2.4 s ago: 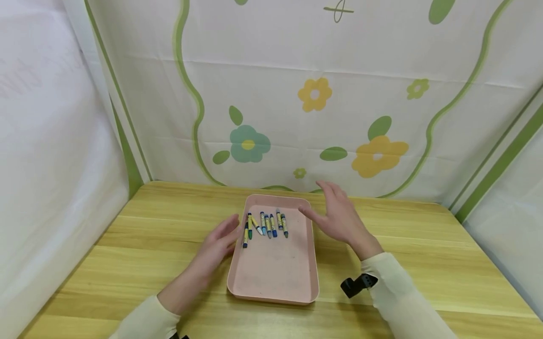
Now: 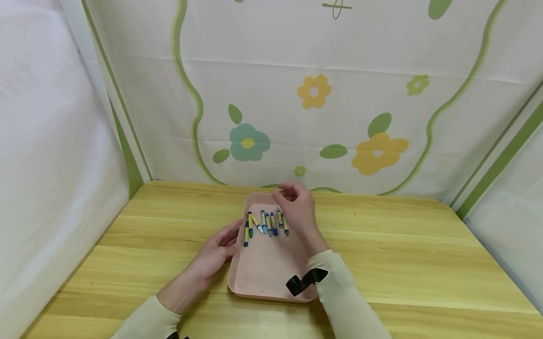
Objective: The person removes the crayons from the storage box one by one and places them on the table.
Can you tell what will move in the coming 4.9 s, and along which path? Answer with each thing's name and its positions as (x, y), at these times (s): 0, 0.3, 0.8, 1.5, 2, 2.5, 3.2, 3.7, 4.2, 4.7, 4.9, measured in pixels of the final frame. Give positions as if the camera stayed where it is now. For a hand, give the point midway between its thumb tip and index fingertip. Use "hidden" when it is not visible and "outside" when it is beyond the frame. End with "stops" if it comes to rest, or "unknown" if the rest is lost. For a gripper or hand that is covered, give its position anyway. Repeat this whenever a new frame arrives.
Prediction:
right hand: (275, 190) (271, 191) (258, 198) (252, 211) (250, 218) (248, 220) (251, 221) (252, 224) (256, 223) (256, 219) (257, 217)

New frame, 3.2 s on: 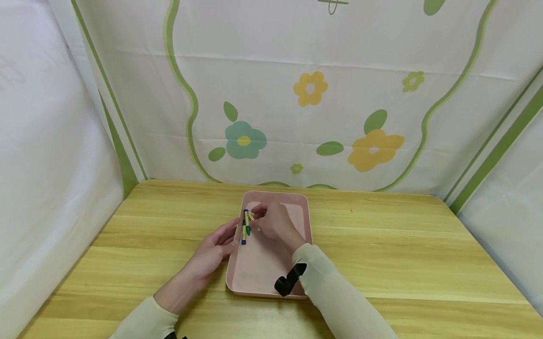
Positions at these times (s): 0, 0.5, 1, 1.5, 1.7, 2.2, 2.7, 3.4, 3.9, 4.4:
white crayon with yellow wrapper: (252, 218) (253, 219) (252, 219) (253, 217) (254, 212) (253, 209) (254, 205) (254, 201) (258, 197) (270, 193)
right hand: (248, 219) (249, 223) (253, 222) (254, 218) (254, 215) (254, 211) (255, 208) (254, 204) (260, 200) (273, 197)

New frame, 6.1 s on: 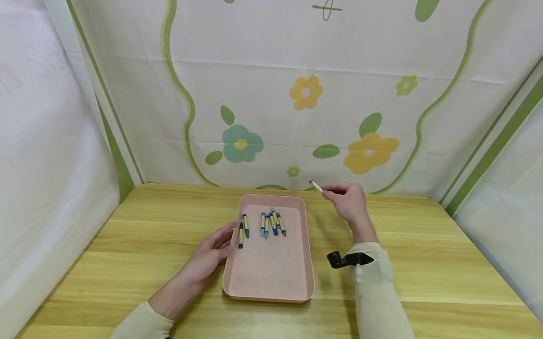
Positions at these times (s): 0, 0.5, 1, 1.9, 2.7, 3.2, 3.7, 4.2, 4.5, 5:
white crayon with yellow wrapper: (317, 187) (324, 193) (320, 205) (321, 211) stops
right hand: (323, 190) (329, 196) (326, 208) (326, 212) (324, 190) (316, 183) (304, 181) (290, 183) (281, 187) (266, 193)

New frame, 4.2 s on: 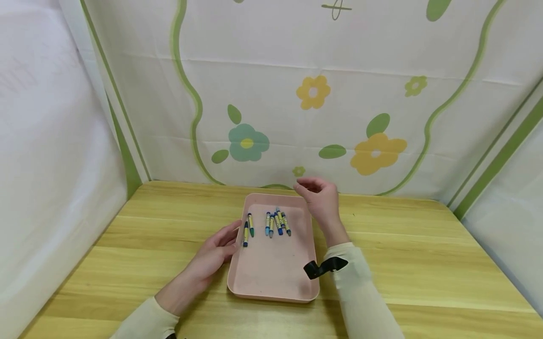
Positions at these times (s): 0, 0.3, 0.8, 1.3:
right hand: (296, 183) (287, 187) (271, 192) (262, 192)

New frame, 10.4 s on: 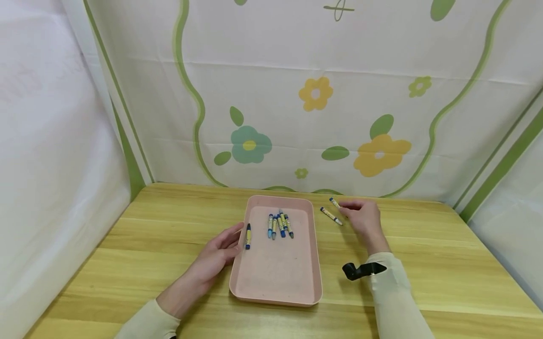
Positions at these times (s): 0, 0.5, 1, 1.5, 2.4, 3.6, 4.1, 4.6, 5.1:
green crayon with yellow wrapper: (338, 205) (337, 211) (336, 213) (335, 215) (333, 216) (333, 216) (333, 216) hidden hidden
right hand: (340, 206) (340, 212) (338, 214) (337, 215) (336, 213) (328, 198) (320, 198) (315, 196) (309, 194)

